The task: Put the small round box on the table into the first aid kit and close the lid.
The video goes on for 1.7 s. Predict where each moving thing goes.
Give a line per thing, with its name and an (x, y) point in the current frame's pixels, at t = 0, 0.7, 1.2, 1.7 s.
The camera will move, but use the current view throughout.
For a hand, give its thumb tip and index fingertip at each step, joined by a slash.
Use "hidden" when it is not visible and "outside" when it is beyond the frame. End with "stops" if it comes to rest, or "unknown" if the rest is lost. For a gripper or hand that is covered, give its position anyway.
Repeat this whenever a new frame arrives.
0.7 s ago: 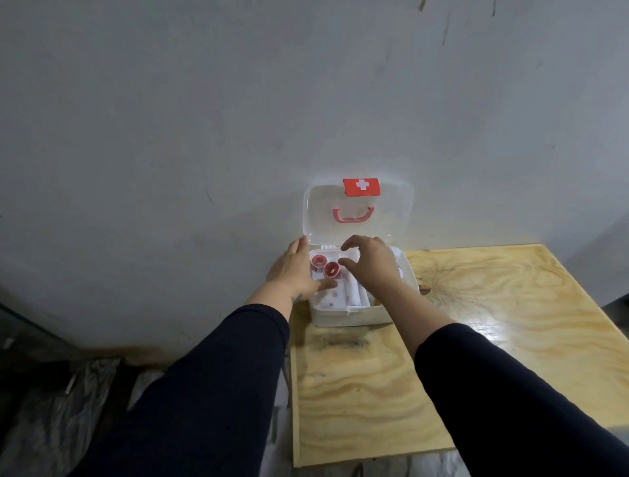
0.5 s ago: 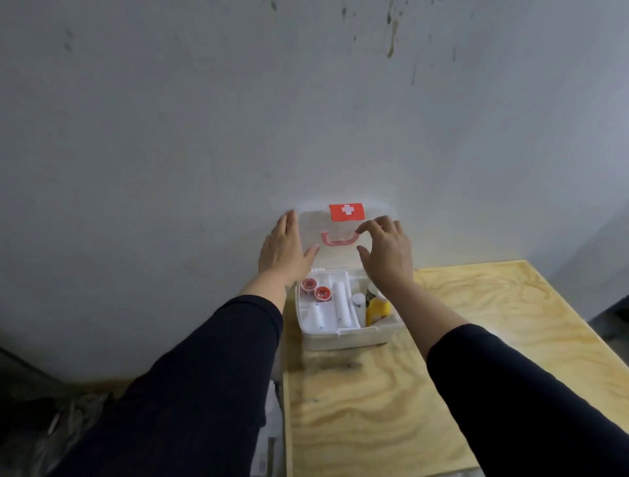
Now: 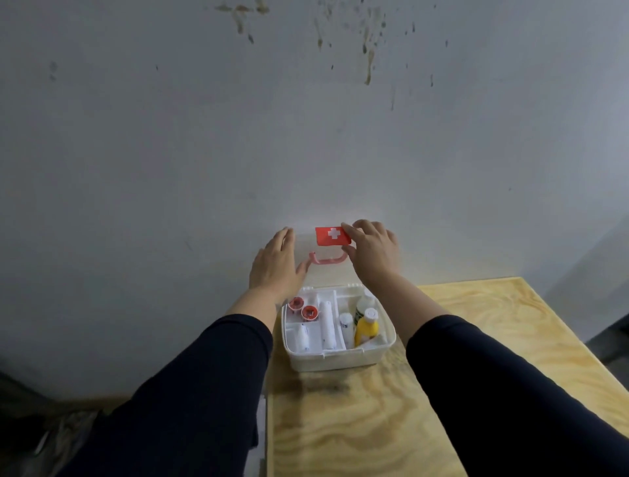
clear first aid kit lid with red handle and latch: (329, 256) (342, 312) (340, 320) (335, 295)
left hand: (308, 255)/(288, 224) (348, 344)/(323, 298) (341, 339)/(322, 301) (330, 317)/(318, 276)
right hand: (345, 242)/(345, 218) (366, 349)/(362, 326) (359, 338)/(359, 310) (350, 321)/(351, 280)

